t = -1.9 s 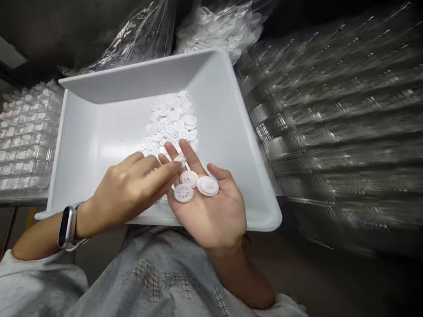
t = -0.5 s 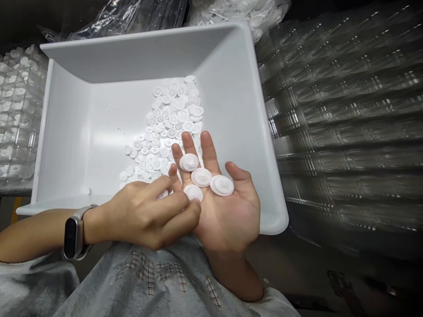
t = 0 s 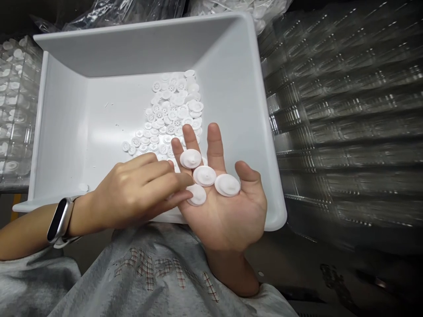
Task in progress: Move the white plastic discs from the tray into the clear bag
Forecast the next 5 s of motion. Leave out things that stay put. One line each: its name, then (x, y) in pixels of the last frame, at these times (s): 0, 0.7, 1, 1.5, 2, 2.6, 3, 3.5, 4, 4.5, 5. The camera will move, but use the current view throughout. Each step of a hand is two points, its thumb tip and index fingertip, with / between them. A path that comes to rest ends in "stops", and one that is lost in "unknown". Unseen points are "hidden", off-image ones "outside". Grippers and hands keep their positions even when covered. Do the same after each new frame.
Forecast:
handful of white plastic discs: (205, 178) (207, 176) (206, 176) (205, 177) (202, 180) (202, 179) (197, 181) stops
left hand: (184, 195)/(188, 181) (180, 193)/(188, 181) (176, 190)/(186, 178) (181, 195)/(196, 180) (175, 179)/(178, 161) (183, 211)/(229, 210) (177, 205)/(218, 202) (178, 204)/(211, 198) (187, 211)/(190, 209) (182, 197)/(184, 197) (186, 197)/(182, 188)
right hand: (236, 156)/(216, 127) (234, 161)/(219, 127) (230, 168)/(218, 126) (228, 162)/(216, 126) (240, 165)/(200, 131) (238, 167)/(199, 128) (238, 164)/(197, 129) (237, 159)/(195, 129) (237, 158)/(207, 129) stops

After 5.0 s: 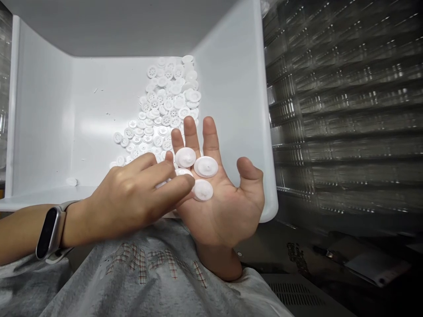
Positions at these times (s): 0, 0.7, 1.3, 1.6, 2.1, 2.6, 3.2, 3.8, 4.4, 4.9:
handful of white plastic discs: (196, 173) (202, 173) (200, 172) (200, 171) (200, 174) (203, 172) (204, 177) (198, 169) (201, 166) (209, 175)
handful of white plastic discs: hidden (163, 180) (160, 178) (162, 180) hidden hidden (178, 194) (114, 92) hidden hidden
left hand: (182, 191)/(178, 182) (185, 190)/(183, 170) (183, 186)/(183, 169) (182, 188)/(189, 167) (172, 204)/(198, 196) (188, 202)/(201, 184) (204, 204)/(201, 183) (131, 49)/(147, 58) (202, 208)/(238, 197) (178, 214)/(209, 204)
right hand: (238, 151)/(209, 119) (245, 154)/(224, 120) (244, 156)/(217, 121) (245, 155)/(217, 127) (222, 152)/(217, 160) (232, 153)/(219, 161) (243, 156)/(212, 164) (238, 155)/(217, 163) (235, 154)/(216, 155) (265, 158)/(236, 156)

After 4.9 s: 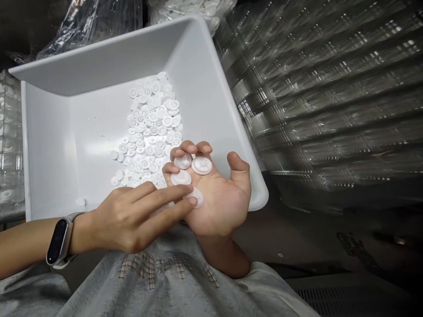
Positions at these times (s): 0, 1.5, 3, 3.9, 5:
handful of white plastic discs: (190, 174) (172, 177) (177, 177) (192, 186) hidden
left hand: (166, 214)/(189, 200) (186, 208)/(180, 191) (183, 205)/(178, 195) (140, 148)/(159, 151) (97, 157)/(99, 162)
right hand: (232, 150)/(207, 153) (214, 155)/(195, 162) (211, 154)/(196, 161) (210, 153)/(203, 160) (133, 191)/(149, 199)

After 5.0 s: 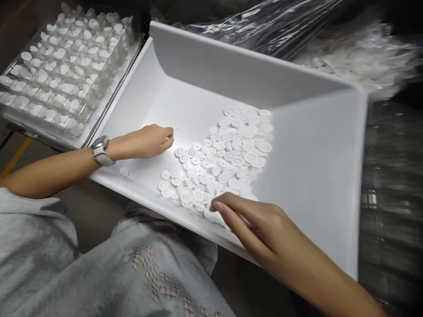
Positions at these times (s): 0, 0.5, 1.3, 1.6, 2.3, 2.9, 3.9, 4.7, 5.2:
handful of white plastic discs: hidden hidden hidden hidden hidden (173, 130) (188, 159) stops
left hand: (171, 141)/(163, 146) (165, 133)/(160, 138) (165, 136)/(158, 142) (166, 131)/(162, 135) (168, 122)/(167, 125) (189, 110)/(190, 118) (201, 146)/(225, 134) (201, 144)/(223, 132) (199, 149)/(221, 135)
right hand: (218, 207)/(222, 222) (177, 182)/(172, 185) (200, 165)/(193, 168) (202, 168)/(201, 170) (137, 178)/(136, 175) (203, 150)/(196, 149) (225, 138)/(215, 141) (226, 146)/(205, 133) (215, 150)/(212, 155)

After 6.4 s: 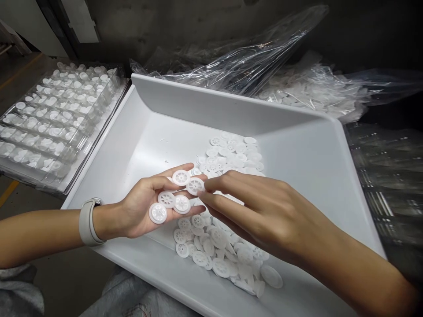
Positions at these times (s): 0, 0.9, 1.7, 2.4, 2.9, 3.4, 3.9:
handful of white plastic discs: (175, 195) (174, 194) (174, 191) (177, 192) (181, 201) (185, 203) (181, 203)
left hand: (182, 185)/(191, 164) (187, 182)/(191, 164) (178, 177)/(189, 162) (179, 179)/(190, 164) (190, 182)/(209, 182) (189, 183)/(207, 190) (189, 185)/(205, 182)
right hand: (208, 199)/(208, 198) (195, 213)/(190, 214) (202, 203)/(197, 201) (197, 194)/(195, 175) (194, 193)/(188, 179) (200, 184)/(189, 182) (194, 193)/(193, 183)

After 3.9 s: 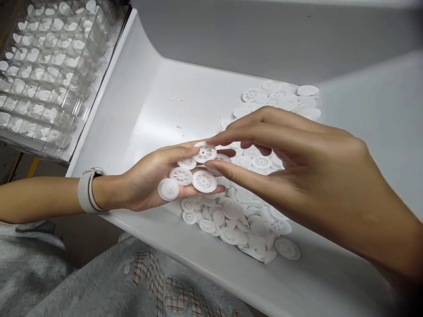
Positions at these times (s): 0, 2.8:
right hand: (211, 158)/(211, 144) (220, 169)/(212, 127)

